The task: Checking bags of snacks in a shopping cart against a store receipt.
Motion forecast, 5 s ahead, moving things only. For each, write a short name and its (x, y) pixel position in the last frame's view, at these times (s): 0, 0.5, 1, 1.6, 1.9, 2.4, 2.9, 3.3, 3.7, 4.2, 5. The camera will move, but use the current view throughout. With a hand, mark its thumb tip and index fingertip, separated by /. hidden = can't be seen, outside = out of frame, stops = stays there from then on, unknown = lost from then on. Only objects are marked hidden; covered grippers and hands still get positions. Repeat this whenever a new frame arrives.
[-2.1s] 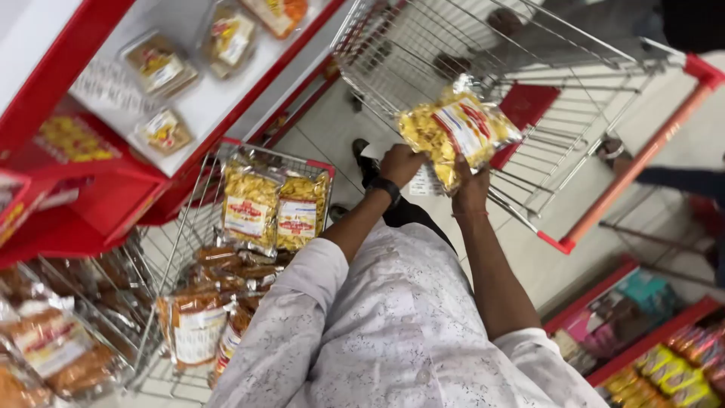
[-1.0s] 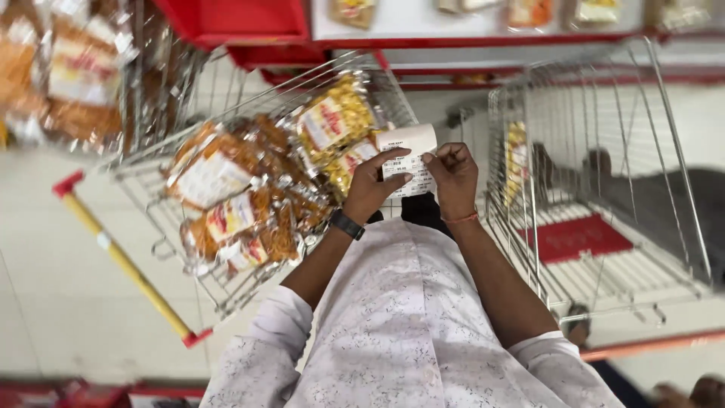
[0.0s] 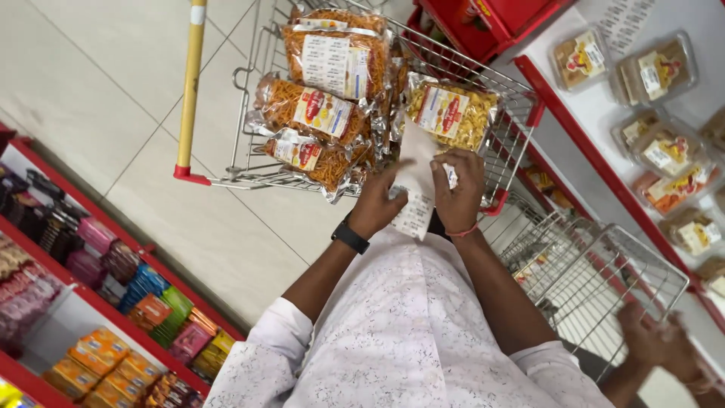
white strip of price labels: (416, 181) (414, 182) (393, 167) (376, 177) (379, 180) (371, 158) (405, 130) hidden hidden hidden (489, 185)
clear bag of yellow chips: (451, 113) (451, 113) (451, 113) (451, 113) (440, 96) (455, 126) (440, 173) (432, 147) (439, 149) (433, 160) (515, 219)
small white price sticker: hidden hidden hidden hidden hidden hidden outside (444, 168) (438, 161) (432, 155) (574, 221)
left hand: (402, 189)/(403, 150) (407, 184)/(411, 166) (385, 177)/(394, 157) (373, 191)/(379, 172) (374, 192)/(383, 178) (392, 176)/(378, 162) (438, 234)/(424, 162) (416, 187)/(414, 165) (422, 192)/(420, 169) (406, 172)/(407, 159) (537, 232)/(508, 219)
right hand: (434, 164)/(438, 160) (415, 161)/(413, 154) (472, 155)/(506, 127) (483, 130)/(510, 108) (478, 125)/(504, 96) (490, 133)/(499, 75) (490, 110)/outside (451, 167)/(464, 151) (433, 160)/(465, 133) (460, 150)/(476, 147) (525, 259)/(533, 242)

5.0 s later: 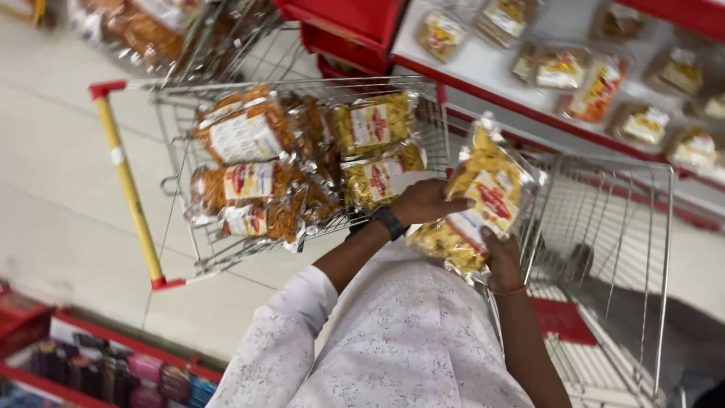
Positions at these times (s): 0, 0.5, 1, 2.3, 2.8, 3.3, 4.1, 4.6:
white strip of price labels: (413, 181) (477, 240) (382, 150) (319, 124) (328, 130) (318, 129) (311, 64) hidden
clear bag of yellow chips: (481, 202) (527, 199) (567, 197) (567, 197) (567, 197) (567, 197) hidden hidden
clear bag of yellow chips: (383, 178) (383, 178) (383, 178) (383, 178) (383, 178) (366, 101) (293, 7) (283, 62)
small white price sticker: hidden hidden hidden hidden (378, 113) (376, 76) outside outside
left hand: (470, 203)/(448, 203) (483, 252)/(476, 247) (384, 164)/(381, 146) (341, 139)/(332, 119) (330, 149)/(333, 125) (324, 172)/(326, 158) (367, 156)/(337, 86) (345, 133)/(336, 104)
right hand: (481, 232)/(484, 214) (511, 284)/(511, 282) (409, 164)/(420, 157) (323, 118)/(317, 103) (382, 118)/(393, 121) (414, 118)/(430, 87) (391, 32)/outside (367, 5)/outside

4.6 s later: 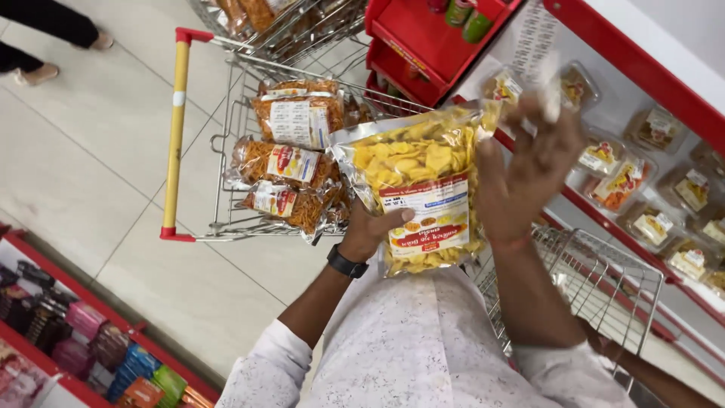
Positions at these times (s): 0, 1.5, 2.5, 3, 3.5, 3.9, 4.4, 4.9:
white strip of price labels: hidden (349, 77) hidden hidden hidden (385, 142) (513, 228) (538, 329)
clear bag of yellow chips: (417, 190) (419, 178) (383, 181) (387, 184) (382, 186) (419, 189) (479, 283) (518, 286)
small white price sticker: (549, 85) (321, 38) (378, 139) (379, 140) (389, 143) (453, 147) (570, 291) hidden
left hand: (411, 214)/(404, 177) (408, 241)/(406, 163) (384, 180)/(380, 164) (384, 180)/(378, 163) (382, 179)/(380, 165) (429, 173)/(418, 158) (520, 286)/(531, 261) (510, 356)/(522, 342)
right hand: (484, 134)/(567, 100) (374, 117)/(349, 32) (380, 137)/(389, 140) (387, 127)/(421, 95) (380, 166)/(401, 121) (452, 193)/(453, 180) (546, 318)/(544, 306) (506, 400)/(507, 401)

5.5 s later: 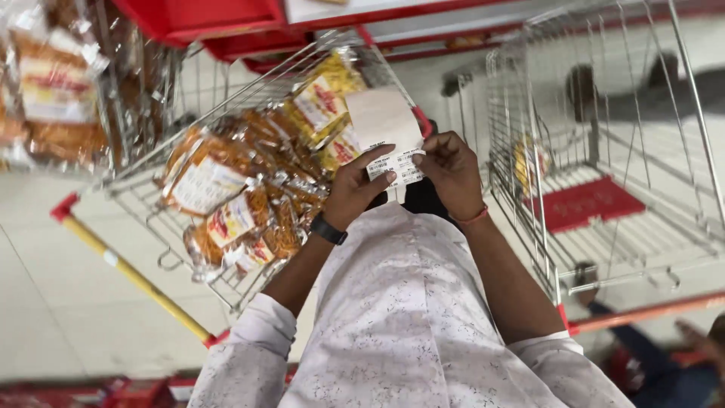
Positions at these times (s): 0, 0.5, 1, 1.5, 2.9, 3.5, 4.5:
white strip of price labels: (386, 134) (246, 123) (207, 119) (232, 115) (250, 85) (70, 8) (129, 23)
clear bag of yellow chips: (323, 100) (323, 100) (323, 100) (323, 100) (255, 28) (240, 65) (271, 79)
small white price sticker: hidden hidden hidden hidden outside hidden (186, 51)
left hand: (394, 178)/(394, 149) (264, 146)/(256, 128) (227, 137)/(191, 109) (250, 125)/(247, 112) (206, 91)/(251, 84) (144, 70)/(144, 58) (179, 65)/(182, 58)
right hand: (415, 159)/(425, 151) (263, 135)/(259, 116) (213, 111)/(208, 107) (218, 100)/(212, 90) (198, 10)/outside outside (173, 30)/(188, 8)

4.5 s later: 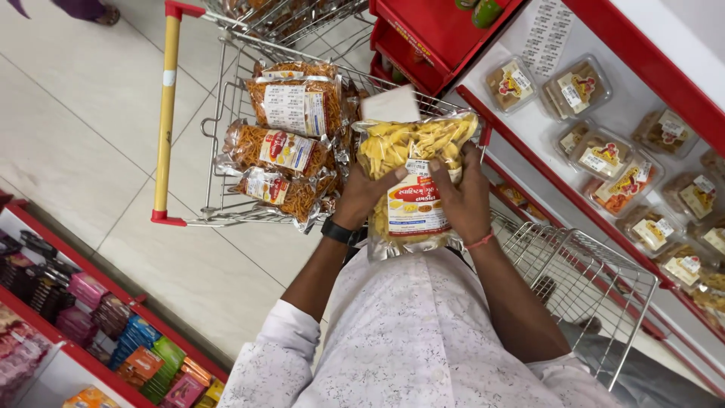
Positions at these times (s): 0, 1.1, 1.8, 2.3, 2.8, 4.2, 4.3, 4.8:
white strip of price labels: (391, 105) (565, 273) (574, 355) (614, 253) (541, 168) (484, 154) (479, 162) (478, 168)
clear bag of yellow chips: (416, 184) (498, 288) (597, 268) stops
clear bag of yellow chips: (384, 131) (384, 131) (384, 131) (384, 131) (384, 131) (384, 131) (477, 123) (504, 125)
small white price sticker: (418, 168) (622, 325) hidden hidden hidden hidden hidden hidden
left hand: (403, 172)/(398, 155) (573, 318)/(567, 309) (569, 357)/(565, 354) (604, 275)/(615, 259) (538, 218)/(550, 197) (485, 197)/(487, 180) (484, 196)/(485, 183) (490, 191)/(487, 179)
right hand: (434, 162)/(450, 146) (588, 354)/(589, 341) (561, 400)/(560, 400) (619, 271)/(636, 271) (555, 218)/(560, 211) (535, 137)/(565, 111) (528, 131)/(552, 102) (557, 121)/(584, 91)

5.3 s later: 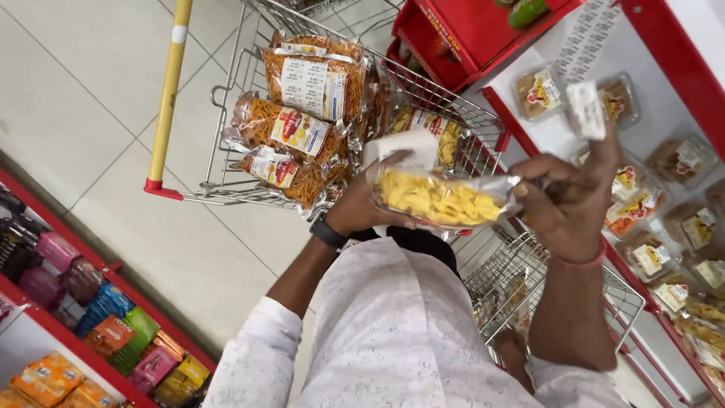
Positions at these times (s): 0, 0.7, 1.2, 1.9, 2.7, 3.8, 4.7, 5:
white strip of price labels: (402, 147) hidden hidden (439, 167) (502, 335) (475, 149) (465, 145) (457, 138)
clear bag of yellow chips: (439, 197) (401, 179) (400, 187) (446, 198) (550, 259) stops
small white price sticker: (586, 110) (409, 185) (398, 187) (506, 194) hidden hidden hidden hidden
left hand: (411, 224)/(398, 146) (395, 211)/(384, 184) (390, 195)/(380, 170) (469, 204)/(467, 188) (491, 353)/(487, 342) (485, 172)/(486, 138) (467, 160)/(475, 147) (456, 161)/(465, 140)
right hand: (521, 174)/(601, 113) (407, 188)/(418, 180) (417, 173)/(447, 142) (494, 230)/(505, 210) (487, 397)/(484, 387) (498, 169)/(501, 162) (477, 147)/(476, 145) (496, 131)/(522, 105)

